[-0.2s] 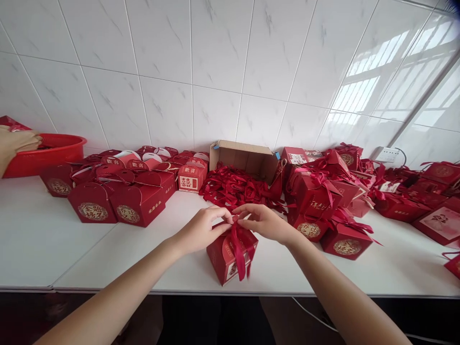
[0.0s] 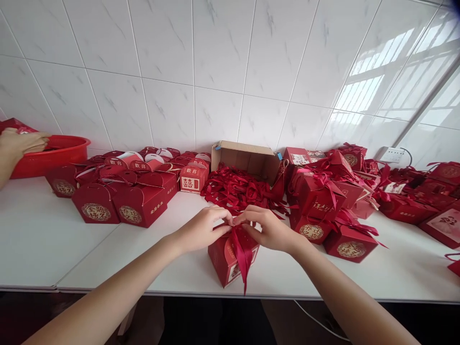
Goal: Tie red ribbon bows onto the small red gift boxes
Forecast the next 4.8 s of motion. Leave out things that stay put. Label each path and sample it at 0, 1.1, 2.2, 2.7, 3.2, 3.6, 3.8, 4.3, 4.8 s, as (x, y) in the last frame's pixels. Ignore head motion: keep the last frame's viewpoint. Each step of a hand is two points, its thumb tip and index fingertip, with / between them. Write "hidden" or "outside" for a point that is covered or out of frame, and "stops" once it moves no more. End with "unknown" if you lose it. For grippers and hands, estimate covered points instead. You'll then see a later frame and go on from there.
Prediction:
left hand: (230, 226)/(234, 229) (228, 236)/(227, 231) (242, 224)/(236, 229) (243, 232)/(236, 234) (242, 233)/(234, 233) (243, 234)/(236, 233) (243, 234)/(236, 233) (243, 235)/(238, 233) (242, 229)/(237, 234)
right hand: (246, 226)/(233, 226) (246, 236)/(228, 245) (246, 236)/(231, 246) (255, 226)/(261, 227) (252, 231)/(253, 235) (248, 228)/(250, 228) (251, 227)/(252, 230) (250, 227)/(242, 228) (255, 230)/(253, 230)

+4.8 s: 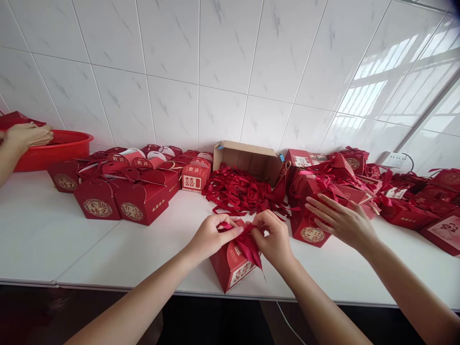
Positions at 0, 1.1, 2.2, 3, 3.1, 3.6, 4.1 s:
small red gift box: (233, 260) (234, 258) (238, 256) (262, 250) (264, 252) (270, 257) (373, 249)
red satin ribbon: (244, 237) (246, 239) (240, 239) (264, 249) (265, 251) (273, 253) (391, 244)
right hand: (257, 230)/(255, 230) (254, 230)/(250, 228) (271, 260)/(271, 223) (236, 267)/(238, 253) (237, 277)/(259, 246) (252, 281)/(296, 266) (346, 254)/(391, 262)

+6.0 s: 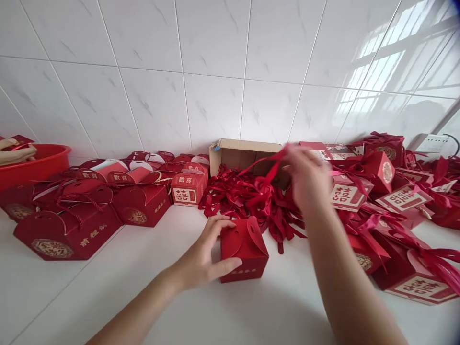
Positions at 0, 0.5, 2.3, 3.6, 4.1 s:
small red gift box: (243, 251) (229, 238) (228, 240) (228, 241) (224, 251)
red satin ribbon: (277, 163) (352, 196) (319, 215) (289, 232) (281, 235)
left hand: (238, 261)/(239, 229) (220, 242)/(228, 219) (223, 235)/(226, 215) (222, 236)/(231, 217) (226, 238)/(231, 227)
right hand: (291, 156)/(283, 155) (326, 151)/(295, 162) (297, 201)/(313, 217) (260, 222)/(281, 230) (251, 235)/(271, 243)

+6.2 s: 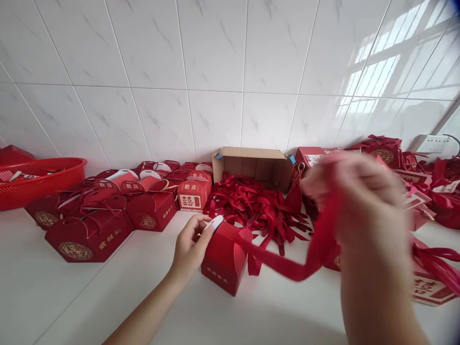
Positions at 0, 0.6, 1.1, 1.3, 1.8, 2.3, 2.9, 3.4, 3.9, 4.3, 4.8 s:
small red gift box: (226, 258) (234, 265) (237, 266) (237, 265) (236, 266) (235, 266) (236, 266) (235, 266) (236, 265) (230, 262) (231, 261)
red satin ribbon: hidden (247, 256) (247, 254) (247, 254) (247, 254) (251, 254) (248, 249) (248, 253) (247, 255) (227, 239) (236, 234)
left hand: (213, 226)/(212, 223) (215, 233)/(216, 228) (214, 229)/(217, 235) (217, 230)/(218, 236) (215, 227)/(213, 234) (214, 232)/(215, 232) (213, 229)/(215, 231) (213, 228)/(215, 230) (217, 228)/(218, 231) (189, 211)/(188, 217) (218, 227)/(220, 221)

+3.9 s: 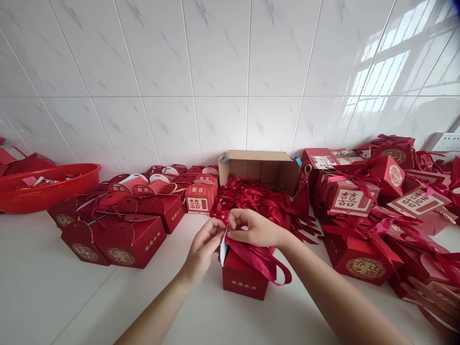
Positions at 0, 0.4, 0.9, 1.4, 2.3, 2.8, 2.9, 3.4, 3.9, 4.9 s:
small red gift box: (244, 267) (238, 264) (239, 263) (252, 272) (252, 272) (252, 272) (252, 272) (257, 272) (251, 310) (248, 319)
red satin ribbon: (255, 257) (234, 241) (243, 236) (243, 246) (247, 242) (247, 242) (247, 242) (247, 242) (247, 242) (260, 273)
small white and red packet: hidden hidden (149, 180) (149, 180) (194, 232) (260, 195) (276, 186) stops
left hand: (225, 230)/(226, 233) (197, 214)/(196, 219) (226, 229)/(228, 223) (223, 268)/(220, 279) (190, 242)/(183, 240) unknown
right hand: (231, 237)/(236, 230) (237, 219)/(247, 218) (264, 263)/(275, 263) (278, 274)/(276, 263) (298, 294)/(299, 305) (321, 328)/(317, 332) (324, 329)/(319, 333) (386, 281)/(346, 269) (357, 255)/(341, 254) (308, 293)/(312, 294)

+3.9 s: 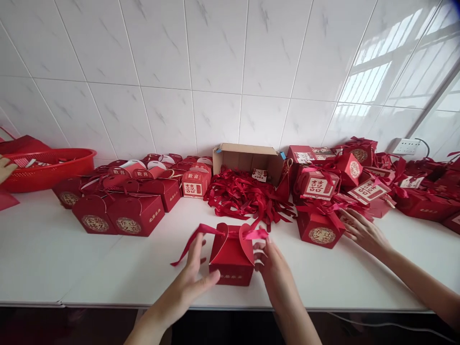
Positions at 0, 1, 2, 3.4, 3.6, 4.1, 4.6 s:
red satin ribbon: (241, 232) (242, 241) (240, 239) (251, 212) (253, 211) (253, 209) (236, 178)
left hand: (212, 260)/(203, 229) (195, 237)/(196, 230) (183, 234)/(170, 239) (205, 171)/(191, 150) (210, 168)/(194, 145) (209, 169)/(201, 157) (231, 178)/(223, 170)
right hand: (309, 220)/(300, 221) (273, 244)/(277, 247) (284, 242)/(282, 245) (268, 170)/(262, 177) (269, 168)/(263, 176) (273, 164)/(267, 170) (251, 176)/(245, 177)

